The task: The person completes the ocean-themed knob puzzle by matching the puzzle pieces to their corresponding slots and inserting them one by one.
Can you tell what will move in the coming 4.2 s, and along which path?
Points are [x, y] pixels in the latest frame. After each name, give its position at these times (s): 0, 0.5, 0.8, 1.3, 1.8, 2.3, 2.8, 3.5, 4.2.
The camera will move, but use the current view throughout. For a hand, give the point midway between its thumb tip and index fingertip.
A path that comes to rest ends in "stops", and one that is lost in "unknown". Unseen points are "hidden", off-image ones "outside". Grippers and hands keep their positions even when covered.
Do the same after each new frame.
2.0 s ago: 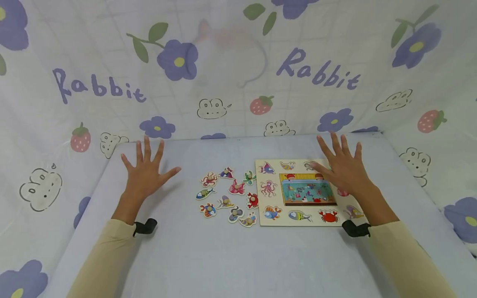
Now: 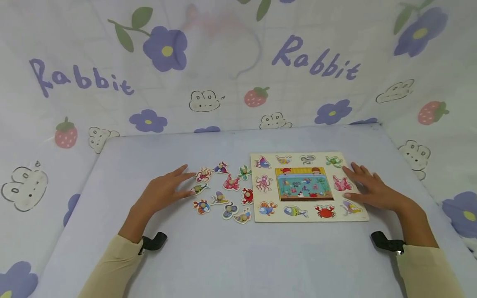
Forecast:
striped blue and yellow fish puzzle piece: [198, 189] [198, 189] [199, 188] [200, 187] [201, 187] [207, 183] [227, 185] [255, 191] [282, 201]
left hand: [203, 182] [205, 186] [207, 186] [206, 187] [206, 186] [212, 182] [229, 183] [255, 187] [280, 197]

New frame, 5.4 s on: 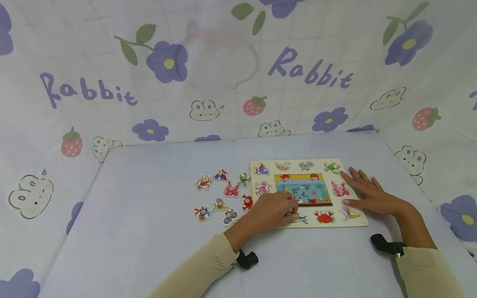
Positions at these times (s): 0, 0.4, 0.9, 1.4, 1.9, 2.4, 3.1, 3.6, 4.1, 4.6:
left hand: [293, 210] [293, 210] [292, 210] [292, 210] [285, 203] [261, 193] [228, 174] [215, 174] [213, 178] [212, 178]

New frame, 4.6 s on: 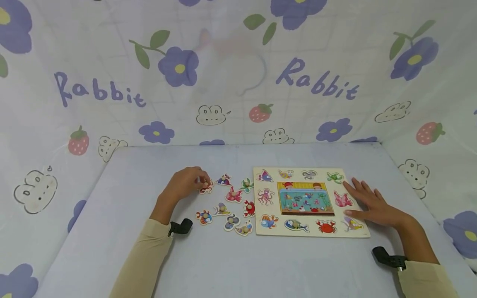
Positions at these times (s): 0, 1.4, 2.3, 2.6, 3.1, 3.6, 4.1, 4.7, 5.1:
pink octopus puzzle piece: [206, 185] [196, 182] [196, 182] [197, 183] [205, 180] [219, 182] [233, 186] [255, 189] [266, 195]
left hand: [215, 181] [205, 180] [205, 180] [205, 179] [212, 177] [225, 180] [241, 184] [259, 186] [266, 190]

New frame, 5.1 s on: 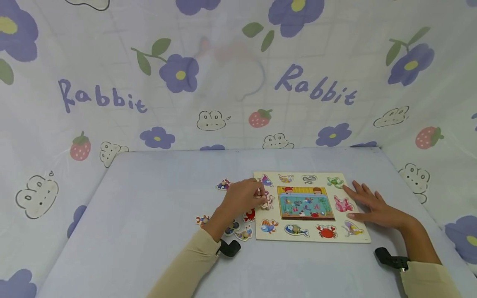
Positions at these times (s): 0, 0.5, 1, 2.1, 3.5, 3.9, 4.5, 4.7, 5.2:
left hand: [266, 194] [268, 197] [269, 198] [268, 198] [227, 197] [218, 207] [215, 217] stops

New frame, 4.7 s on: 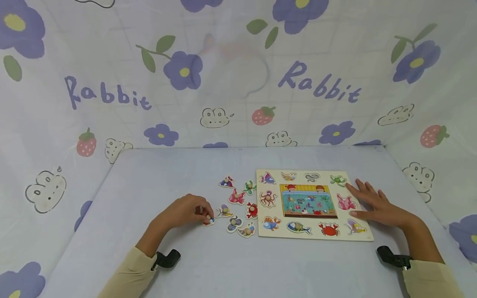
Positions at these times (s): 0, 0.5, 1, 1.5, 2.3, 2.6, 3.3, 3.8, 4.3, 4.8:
orange and blue hermit crab puzzle piece: [207, 218] [205, 217] [204, 217] [204, 218] [200, 215] [200, 213] [201, 214] [216, 210] [239, 210] [258, 214]
left hand: [218, 213] [216, 211] [216, 212] [215, 212] [211, 208] [208, 208] [209, 208] [220, 204] [242, 206] [260, 208]

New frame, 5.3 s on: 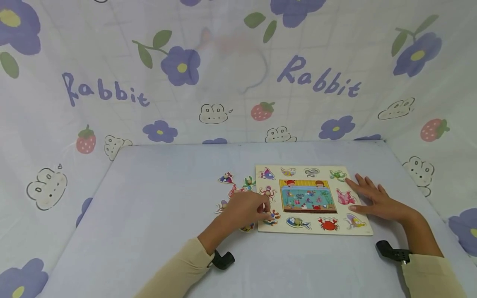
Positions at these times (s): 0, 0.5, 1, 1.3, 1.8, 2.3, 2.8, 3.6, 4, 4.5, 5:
left hand: [271, 211] [273, 213] [272, 214] [273, 215] [271, 213] [252, 185] [236, 171] [233, 174] [233, 174] [227, 173] [226, 174]

